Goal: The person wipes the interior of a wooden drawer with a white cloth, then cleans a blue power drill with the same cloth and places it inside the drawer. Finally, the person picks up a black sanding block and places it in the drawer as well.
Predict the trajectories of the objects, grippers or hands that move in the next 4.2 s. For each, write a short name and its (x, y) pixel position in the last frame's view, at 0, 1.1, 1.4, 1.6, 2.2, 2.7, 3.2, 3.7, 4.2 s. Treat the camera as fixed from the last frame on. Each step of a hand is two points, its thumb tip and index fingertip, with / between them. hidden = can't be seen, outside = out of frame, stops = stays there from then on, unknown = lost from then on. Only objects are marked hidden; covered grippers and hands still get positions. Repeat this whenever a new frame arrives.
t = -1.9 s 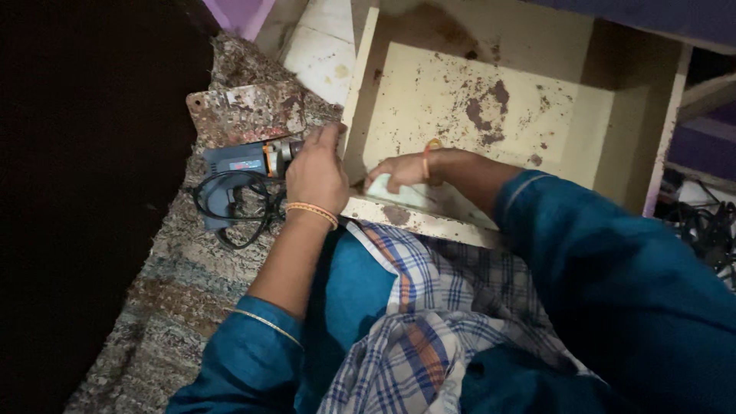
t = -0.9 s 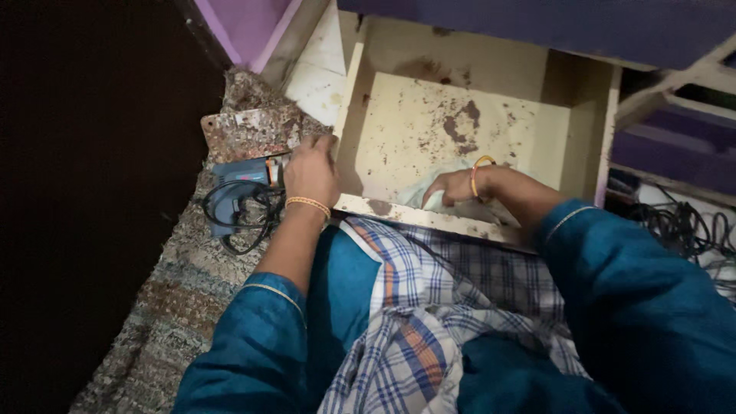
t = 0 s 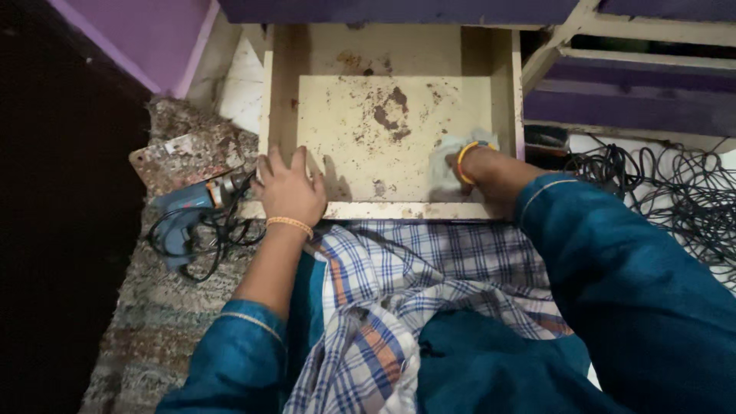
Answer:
white cloth: (451, 167) (341, 186) (339, 152) (382, 118) (333, 139) (338, 187) (300, 164) (310, 192) (439, 203)
left hand: (318, 176)/(301, 148) (314, 178)/(291, 135) (286, 176)/(261, 128) (271, 185)/(243, 131) (273, 173)/(247, 134) (257, 157)/(229, 119) (230, 150)/(211, 119) (284, 170)/(268, 143) (418, 206)/(405, 163)
right hand: (471, 195)/(445, 162) (334, 188)/(330, 169) (339, 135)/(337, 110) (387, 104)/(386, 75) (340, 163)/(331, 119) (346, 194)/(330, 192) (314, 161)/(287, 135) (328, 204)/(301, 190) (465, 214)/(436, 187)

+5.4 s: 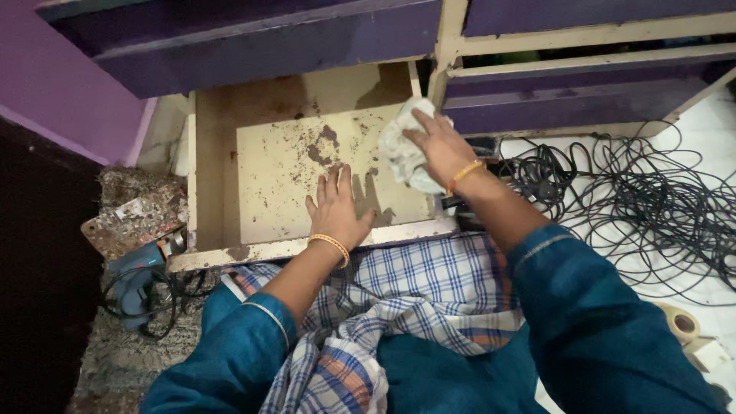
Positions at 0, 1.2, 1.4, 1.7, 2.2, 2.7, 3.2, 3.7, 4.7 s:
white cloth: (408, 147) (401, 182) (397, 194) (307, 223) (152, 280) (69, 241) (123, 214) (142, 133) (159, 245)
left hand: (372, 213)/(342, 166) (352, 213)/(331, 166) (320, 217)/(296, 171) (262, 220)/(227, 185) (151, 230)/(135, 205) (126, 240)/(114, 213) (168, 218)/(130, 200) (198, 220)/(149, 199) (166, 221)/(132, 201)
right hand: (433, 156)/(405, 132) (427, 186)/(405, 174) (434, 195)/(412, 184) (361, 209)/(327, 187) (258, 273)/(209, 261) (199, 225)/(151, 220) (187, 222)/(178, 217) (186, 120)/(169, 116) (239, 220)/(216, 221)

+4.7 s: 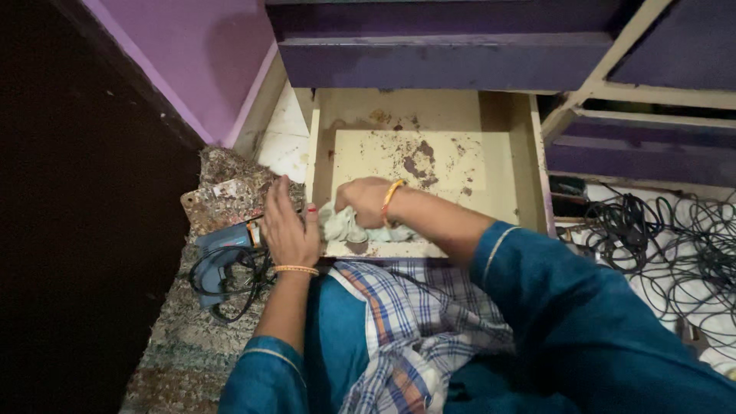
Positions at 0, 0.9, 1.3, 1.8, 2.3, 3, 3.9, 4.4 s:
white cloth: (351, 224) (235, 326) (234, 330) (179, 371) stops
blue corded power drill: (225, 244) (225, 244) (225, 244) (225, 244) (225, 244) (229, 244) (219, 241) (167, 235)
left hand: (311, 202)/(281, 176) (241, 270)/(215, 241) (209, 325)/(205, 304) (279, 289)/(254, 249) (246, 282)/(211, 262) (233, 279)/(200, 282) (221, 272)/(186, 271) (175, 302)/(126, 306)
right hand: (364, 214)/(339, 211) (304, 280)/(269, 229) (322, 286)/(285, 264) (321, 291)/(292, 275) (294, 285)/(269, 279) (285, 305)/(264, 304) (279, 300)/(265, 299) (227, 245)/(225, 232)

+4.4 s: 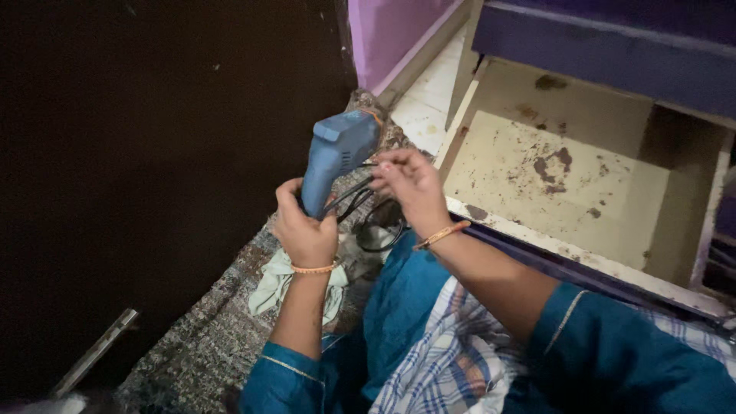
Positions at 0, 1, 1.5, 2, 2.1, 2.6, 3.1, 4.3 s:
white cloth: (285, 282) (285, 282) (285, 282) (295, 269) (294, 269) (326, 247) (404, 218) (385, 178)
blue corded power drill: (342, 144) (464, 143) (545, 139) (510, 162) (484, 164) (441, 180) hidden (437, 174)
left hand: (330, 197)/(301, 183) (458, 246)/(401, 179) (474, 256)/(467, 200) (337, 269)/(322, 240) (330, 272)/(322, 252) (251, 226)/(282, 207) (450, 228)/(454, 206) (390, 157)/(377, 128)
right hand: (386, 168)/(385, 158) (458, 179)/(450, 172) (532, 198)/(517, 155) (512, 194)/(484, 179) (495, 200)/(469, 190) (451, 228)/(441, 186) (422, 254)/(423, 194) (431, 231)/(442, 152)

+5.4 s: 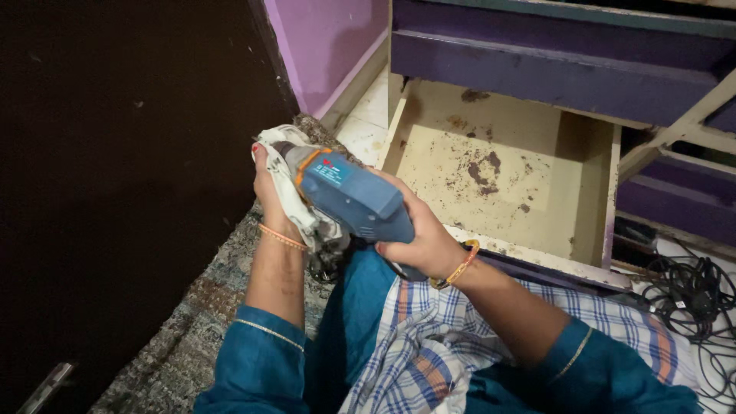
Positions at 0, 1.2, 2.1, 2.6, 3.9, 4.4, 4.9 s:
white cloth: (297, 193) (345, 227) (366, 269) (336, 207) (312, 183) (356, 157) (356, 204)
blue corded power drill: (357, 199) (344, 160) (361, 210) (380, 179) (414, 125) (431, 155) (412, 134)
left hand: (253, 144)/(284, 139) (344, 188)/(359, 174) (312, 232)/(364, 216) (362, 208)/(343, 183) (427, 207)/(411, 173) (413, 167)/(414, 125) (359, 167)/(353, 156)
right hand: (383, 246)/(369, 176) (346, 193)/(360, 140) (409, 168)/(416, 152) (454, 177)/(461, 167) (458, 157)/(476, 153) (457, 168)/(467, 163) (471, 156)/(488, 150)

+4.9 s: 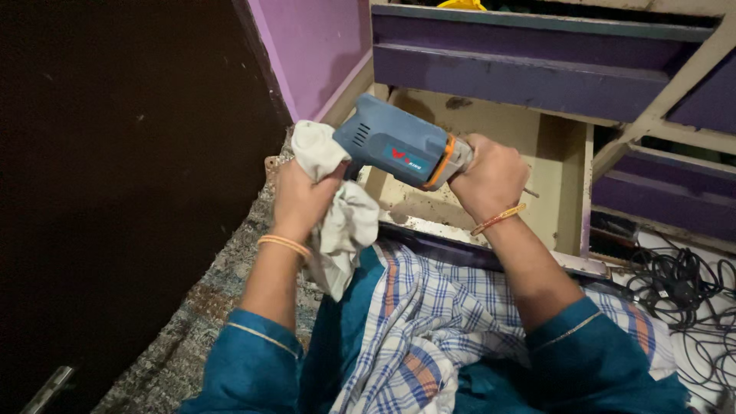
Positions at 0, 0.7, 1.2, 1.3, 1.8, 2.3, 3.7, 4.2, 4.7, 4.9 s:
white cloth: (337, 207) (356, 264) (370, 234) (372, 232) (308, 216) (313, 209) (275, 278) stops
blue corded power drill: (391, 140) (392, 147) (380, 135) (387, 127) (385, 174) (382, 188) (406, 164) (367, 151) (403, 162) (403, 167)
left hand: (341, 173)/(336, 163) (364, 233)/(370, 217) (412, 251)/(405, 221) (401, 254)/(393, 215) (251, 158)/(295, 147) (261, 156)/(291, 150) (403, 209)/(374, 138) (365, 165)/(380, 166) (405, 193)/(404, 174) (420, 201)/(398, 175)
right hand: (447, 160)/(463, 154) (442, 144)/(458, 102) (367, 182)/(364, 183) (384, 185)/(378, 175) (410, 223)/(392, 208) (415, 231)/(392, 216) (495, 175)/(445, 190) (431, 213)/(430, 180) (464, 169)/(430, 170) (590, 134)/(576, 121)

